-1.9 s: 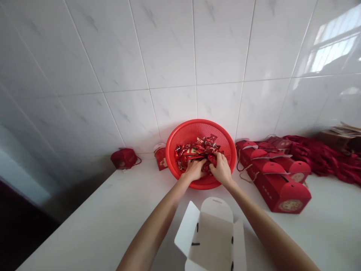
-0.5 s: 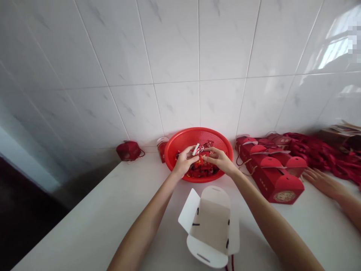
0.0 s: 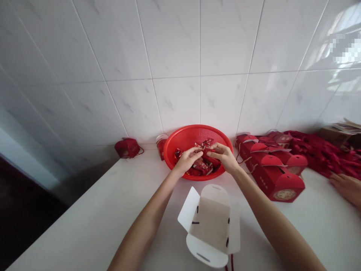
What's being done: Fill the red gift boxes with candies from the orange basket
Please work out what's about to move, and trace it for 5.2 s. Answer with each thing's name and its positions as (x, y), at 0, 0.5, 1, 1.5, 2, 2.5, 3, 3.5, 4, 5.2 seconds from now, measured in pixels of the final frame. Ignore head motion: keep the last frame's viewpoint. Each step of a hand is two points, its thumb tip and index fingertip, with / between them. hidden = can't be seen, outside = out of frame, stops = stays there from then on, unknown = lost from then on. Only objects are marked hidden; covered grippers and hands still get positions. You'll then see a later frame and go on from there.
left hand: (203, 153)/(203, 150) (201, 155)/(200, 146) (198, 167)/(209, 159) (201, 174)/(202, 166) (199, 168)/(202, 164) (200, 155)/(199, 149) (198, 152)/(197, 147) (191, 145)/(197, 144) (191, 155)/(195, 156) (193, 168)/(195, 167)
right hand: (207, 153)/(211, 151) (204, 156)/(203, 152) (212, 149)/(214, 148) (211, 151)/(211, 150) (210, 150)/(210, 150) (210, 149)/(211, 149) (210, 148)/(212, 148) (213, 145)/(214, 146) (214, 147)/(214, 149) (208, 149)/(210, 152)

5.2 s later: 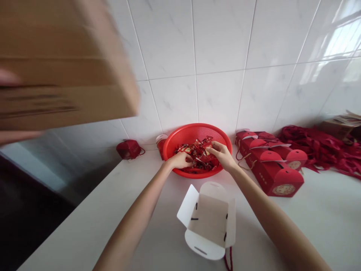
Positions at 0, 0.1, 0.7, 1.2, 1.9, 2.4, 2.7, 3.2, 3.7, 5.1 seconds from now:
red gift box with slotted flaps: (210, 219) (210, 219) (210, 219) (210, 219) (210, 219) (210, 219) (210, 219) (210, 219) (203, 222) (204, 218)
handful of red wrapped candies: (208, 150) (208, 149) (212, 150) (213, 150) (221, 146) (209, 168) (209, 196) (200, 231) (200, 231) hidden
red wrapped candy: hidden hidden hidden hidden (199, 214) (203, 241) (203, 241) hidden hidden hidden
left hand: (193, 166)/(194, 165) (195, 168)/(194, 166) (197, 168)/(195, 164) (195, 167)/(193, 167) (201, 173)/(208, 171) (202, 179)/(214, 178) (195, 190)/(202, 187) (190, 208)/(191, 207) (189, 211)/(188, 210) (197, 215)/(203, 192)
right hand: (205, 147)/(208, 150) (205, 146)/(208, 149) (208, 145)/(210, 147) (209, 144)/(211, 147) (218, 139)/(217, 139) (211, 164)/(211, 163) (203, 186)/(206, 191) (204, 195)/(201, 191) (218, 205)/(219, 198) (217, 195)/(220, 198)

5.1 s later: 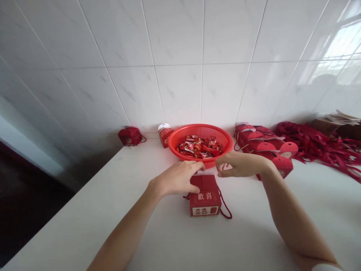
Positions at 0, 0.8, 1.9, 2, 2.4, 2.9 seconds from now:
red gift box with slotted flaps: (204, 196) (204, 195) (214, 176) (216, 169) (317, 152) (309, 154)
left hand: (200, 191)/(205, 174) (199, 193)/(200, 179) (220, 187)/(223, 148) (216, 183)/(219, 147) (211, 177)/(218, 162) (216, 188)/(223, 178)
right hand: (219, 175)/(220, 178) (217, 181)/(214, 174) (214, 151)/(215, 157) (228, 138)/(230, 143) (347, 109)/(355, 111) (331, 132)/(339, 133)

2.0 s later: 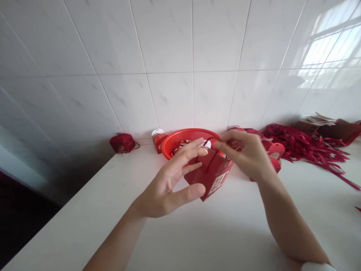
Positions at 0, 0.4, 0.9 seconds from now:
red gift box with slotted flaps: (209, 173) (299, 152) (295, 154)
left hand: (207, 188)/(209, 153) (203, 181)/(209, 166) (209, 192)/(215, 182)
right hand: (218, 143)/(220, 147) (319, 114)/(325, 115) (312, 133)/(318, 134)

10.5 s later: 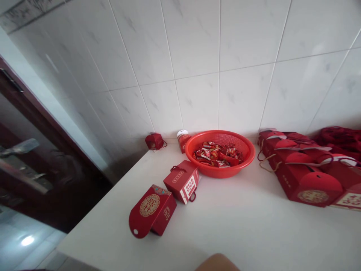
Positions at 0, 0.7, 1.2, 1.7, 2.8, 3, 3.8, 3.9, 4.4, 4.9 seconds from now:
red gift box with gold emblem: (155, 210) (148, 189) (143, 173) (147, 170) (152, 161) stops
pinkish red gift box with cord handles: hidden outside (170, 199) (172, 191) (159, 182) (156, 179) stops
red gift box with rounded flaps: hidden (119, 208) (167, 196) (194, 189) (185, 178) (189, 182) (209, 190) (210, 193) (212, 204) (218, 200)

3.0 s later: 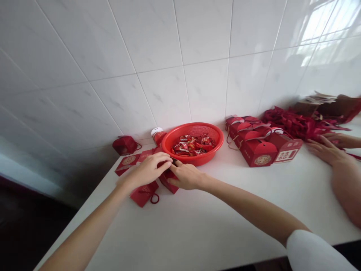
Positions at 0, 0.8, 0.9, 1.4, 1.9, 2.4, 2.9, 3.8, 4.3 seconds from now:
red gift box with rounded flaps: (171, 178) (190, 179) (192, 181) (196, 190) (200, 185) stops
left hand: (170, 161)/(173, 162) (177, 183)/(190, 176) (180, 185)/(193, 170) (189, 196)/(187, 165) (190, 183)/(185, 163) (185, 152)/(187, 153) (195, 156)/(193, 151) (190, 155)/(193, 152) (189, 154)/(190, 156)
right hand: (167, 181)/(166, 166) (204, 179)/(201, 180) (206, 177)/(208, 184) (211, 185)/(205, 181) (211, 188)/(210, 171) (207, 145)/(205, 146) (200, 150)/(198, 145) (199, 141)/(198, 135) (196, 149)/(196, 147)

